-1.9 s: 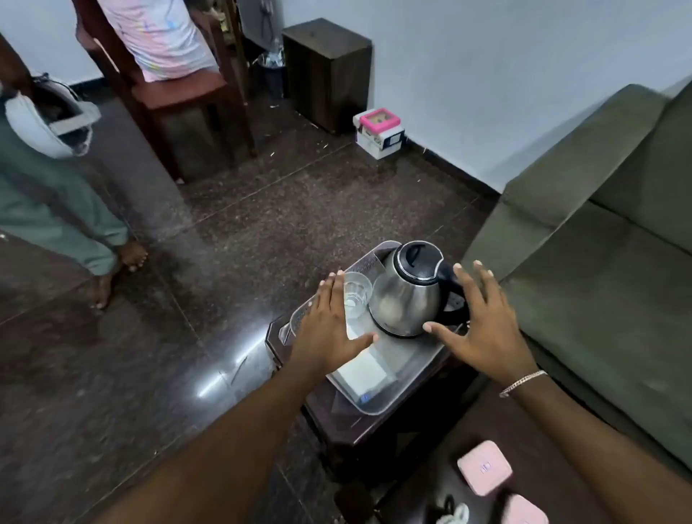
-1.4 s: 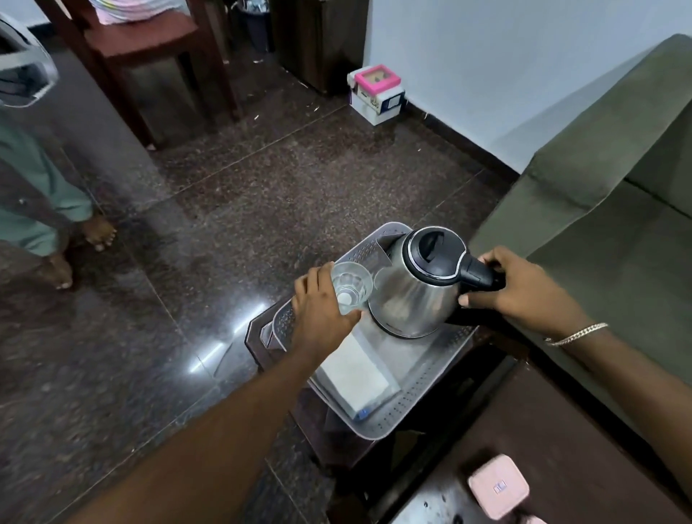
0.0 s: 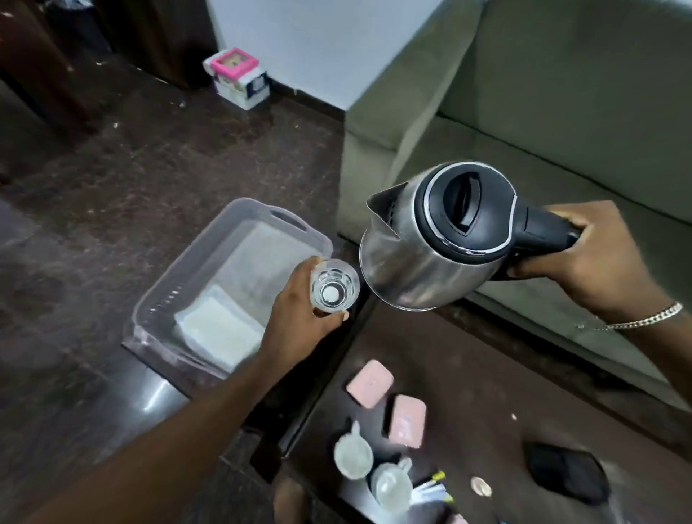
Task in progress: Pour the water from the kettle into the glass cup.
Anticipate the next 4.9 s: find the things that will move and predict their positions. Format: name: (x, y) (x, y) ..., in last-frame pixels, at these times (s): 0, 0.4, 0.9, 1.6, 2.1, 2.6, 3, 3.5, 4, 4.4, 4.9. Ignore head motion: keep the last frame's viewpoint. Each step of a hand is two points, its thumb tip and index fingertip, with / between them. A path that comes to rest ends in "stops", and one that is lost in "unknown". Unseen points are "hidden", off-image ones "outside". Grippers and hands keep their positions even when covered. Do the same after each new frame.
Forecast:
steel electric kettle: (438, 236) (596, 352) (621, 408) (632, 435) (657, 435) (687, 431) outside outside outside (674, 429) (640, 434)
clear drinking glass: (333, 287) (460, 370) (491, 409) (490, 421) (503, 424) (497, 418) stops
left hand: (347, 317)/(324, 262) (469, 402)/(453, 343) (499, 437)/(492, 388) (502, 447)/(492, 398) (515, 451)/(515, 409) (511, 450)/(504, 404) (509, 450)/(503, 402) (505, 449)/(499, 397) (513, 448)/(500, 400) (506, 448)/(500, 398) (543, 467)/(504, 382)
right hand: (502, 278)/(514, 254) (668, 395)/outside (678, 427)/outside (635, 435)/(663, 432) (649, 436)/(667, 432) (677, 431)/outside (689, 430)/outside (687, 428)/outside (681, 423)/outside (676, 425)/outside (688, 442)/outside

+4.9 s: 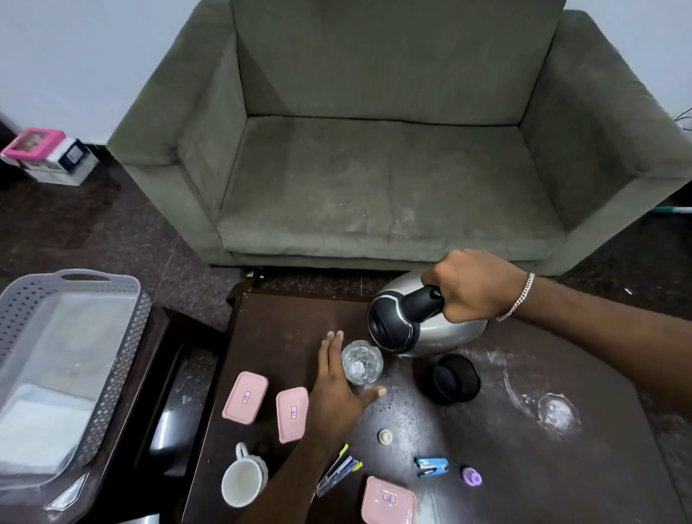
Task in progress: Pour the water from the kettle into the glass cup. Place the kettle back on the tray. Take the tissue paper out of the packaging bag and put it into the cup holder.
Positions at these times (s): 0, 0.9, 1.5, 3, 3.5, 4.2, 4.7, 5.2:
steel electric kettle: (422, 317) (213, 287) (20, 296) (57, 320) stops
clear zip bag with blue seal: (43, 429) (43, 429) (43, 429) (12, 428) (11, 412) (140, 344) (306, 340) (366, 335)
white tissue paper: (41, 432) (41, 432) (41, 432) outside outside (93, 347) (199, 344) (300, 342)
left hand: (389, 389)/(340, 329) (177, 333)/(131, 269) outside outside/(0, 424) (20, 395)/(2, 404) (107, 348)/(113, 334) (278, 334)/(314, 279) (339, 337)/(359, 285)
right hand: (456, 303)/(453, 292) (249, 278)/(264, 263) (51, 285)/(59, 265) (16, 452)/(24, 419) (22, 407)/(23, 393) (164, 327)/(136, 321) (321, 317)/(313, 322) (344, 335)/(336, 330)

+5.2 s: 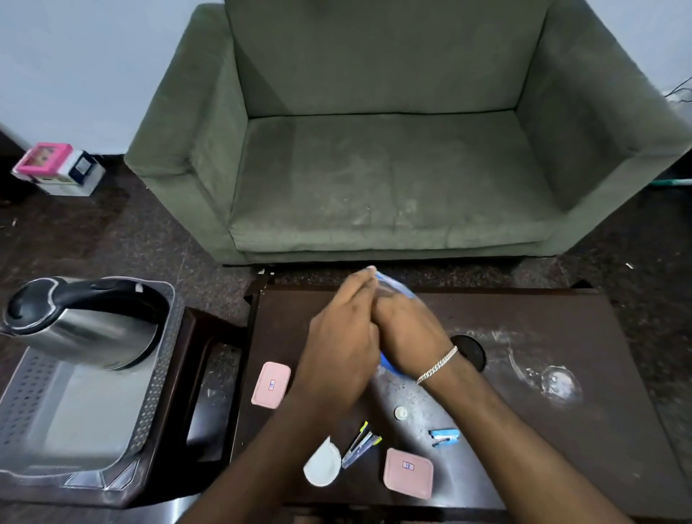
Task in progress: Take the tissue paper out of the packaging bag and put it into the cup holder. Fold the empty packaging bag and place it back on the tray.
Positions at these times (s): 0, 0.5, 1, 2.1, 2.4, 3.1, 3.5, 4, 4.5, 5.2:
clear zip bag with blue seal: (384, 319) (378, 343) (393, 345) (384, 310) (381, 304) (423, 289) (402, 300) (401, 315) (396, 326) (296, 335)
white tissue paper: (338, 326) (409, 321) (506, 327) (474, 352) stops
left hand: (361, 322)/(376, 276) (349, 322)/(362, 283) (361, 326)/(376, 289) (366, 308)/(355, 283) (362, 290)/(350, 278) (392, 308)/(360, 256) (379, 303)/(349, 263) (359, 302)/(360, 304) (384, 333)/(383, 319) (282, 354)/(277, 301)
right hand: (365, 320)/(357, 317) (436, 321)/(424, 302) (530, 329)/(531, 329) (415, 348)/(417, 340) (372, 362)/(380, 328) (454, 249)/(469, 227) (437, 306)/(445, 270) (444, 302)/(444, 300) (432, 294)/(441, 267) (327, 344)/(313, 298)

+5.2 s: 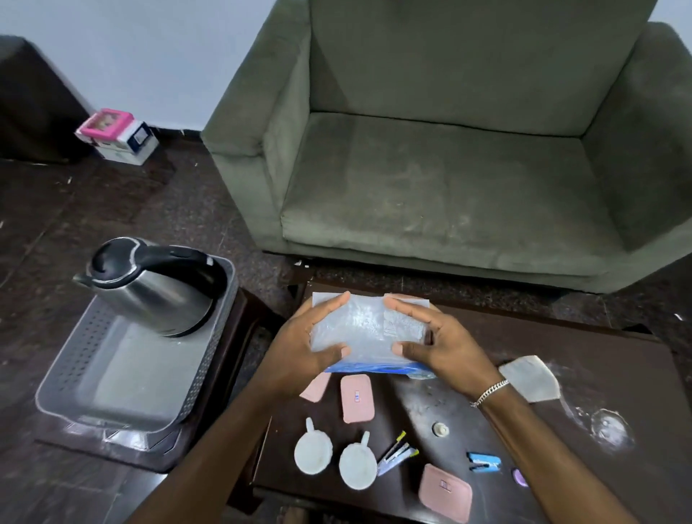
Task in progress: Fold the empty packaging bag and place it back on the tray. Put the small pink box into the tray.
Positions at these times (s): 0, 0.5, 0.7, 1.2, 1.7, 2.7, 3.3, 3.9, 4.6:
clear zip bag with blue seal: (368, 334) (184, 349) (123, 366) (124, 382) (124, 392) (121, 397) stops
small pink box: (316, 387) (316, 387) (316, 387) (316, 387) (316, 387) (317, 378) (247, 365) (122, 385) (126, 383)
small pink box: (357, 398) (357, 398) (357, 398) (357, 398) (357, 398) (353, 397) (322, 377) (159, 389) (161, 387)
left hand: (347, 350)/(349, 296) (153, 368)/(162, 325) (93, 383)/(101, 350) (110, 397)/(118, 373) (127, 406)/(133, 375) (304, 398)/(324, 350) (245, 396)/(256, 329) (110, 422)/(139, 353) (129, 405)/(139, 345)
right hand: (394, 347)/(386, 299) (236, 368)/(232, 322) (164, 379)/(172, 341) (149, 390)/(160, 383) (144, 402)/(135, 392) (357, 429)/(344, 375) (317, 407)/(322, 345) (147, 419)/(163, 356) (156, 405)/(173, 352)

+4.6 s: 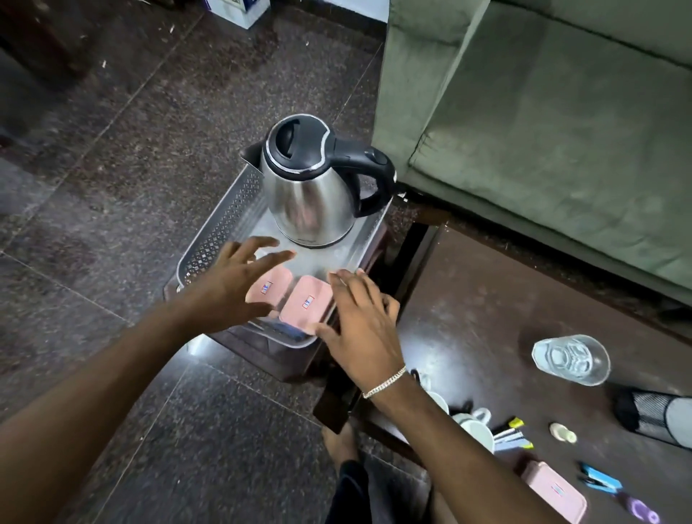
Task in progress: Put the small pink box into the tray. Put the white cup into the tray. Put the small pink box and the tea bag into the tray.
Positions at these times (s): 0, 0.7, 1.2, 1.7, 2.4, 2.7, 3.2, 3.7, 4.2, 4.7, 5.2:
small pink box: (557, 492) (557, 492) (557, 492) (557, 492) (557, 492) (557, 492) (557, 492) (548, 492) (534, 471) (362, 333) (224, 254)
white cup: (435, 401) (429, 410) (375, 360) (251, 236) (261, 224) (255, 221) stops
white cup: (475, 434) (473, 442) (441, 394) (339, 254) (329, 259) stops
bunch of yellow-tipped tea sachets: (511, 436) (511, 436) (511, 436) (511, 436) (511, 436) (511, 436) (517, 440) (524, 444) (501, 434) (295, 315) (162, 240)
left hand: (271, 312)/(292, 252) (446, 444)/(441, 394) (391, 396)/(386, 336) (262, 260)/(247, 212) (255, 246)/(256, 200) (268, 245)/(263, 213) (477, 402)/(472, 372) (512, 465)/(505, 436) (481, 449)/(476, 430) (286, 346)/(281, 330) (182, 267)/(168, 257)
right hand: (311, 325)/(332, 274) (458, 475)/(471, 419) (433, 424)/(449, 372) (323, 271)/(352, 229) (323, 276)/(344, 238) (341, 280)/(362, 236) (518, 429)/(530, 396) outside/(565, 486) (535, 520)/(553, 464) (349, 374)/(380, 311) (191, 261)/(237, 243)

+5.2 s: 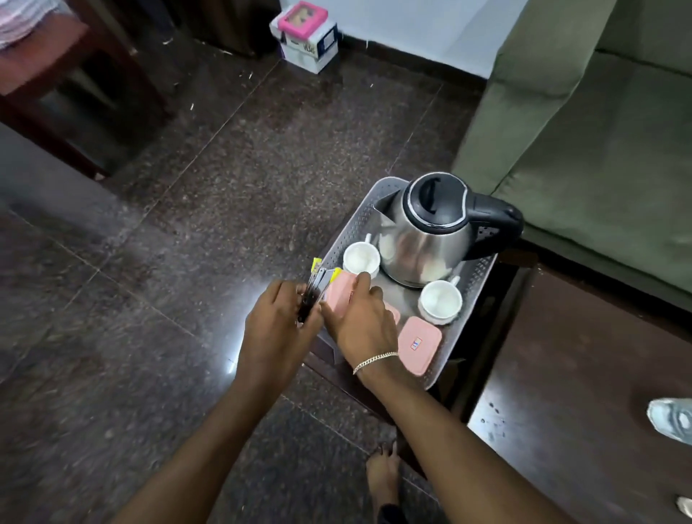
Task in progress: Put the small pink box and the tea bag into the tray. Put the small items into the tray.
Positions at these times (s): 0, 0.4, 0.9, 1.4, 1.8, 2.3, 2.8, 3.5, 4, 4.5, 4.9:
small pink box: (390, 316) (390, 316) (370, 324) stops
bunch of yellow-tipped tea sachets: (316, 285) (312, 275) (328, 290) (324, 295) stops
small cream-colored bottle: (684, 506) (684, 506) (684, 506) (684, 506) (684, 506) (684, 506) outside (658, 487) (569, 416) (399, 345) (402, 351)
small purple bottle: outside outside outside outside outside outside outside outside (660, 471) (456, 341) (414, 337)
left hand: (319, 307)/(308, 298) (312, 297)/(303, 288) (326, 307)/(315, 299) (368, 329)/(354, 306) (579, 431)/(569, 393) outside outside (672, 500)/(671, 488) (584, 428)/(584, 417) (407, 355)/(400, 345) (405, 360)/(397, 350)
right hand: (319, 301)/(355, 284) (326, 298)/(349, 289) (374, 334)/(384, 318) (450, 371)/(461, 353) (640, 502)/(662, 488) outside outside outside (656, 477)/(679, 465) (464, 349)/(460, 337) (424, 346)/(417, 327)

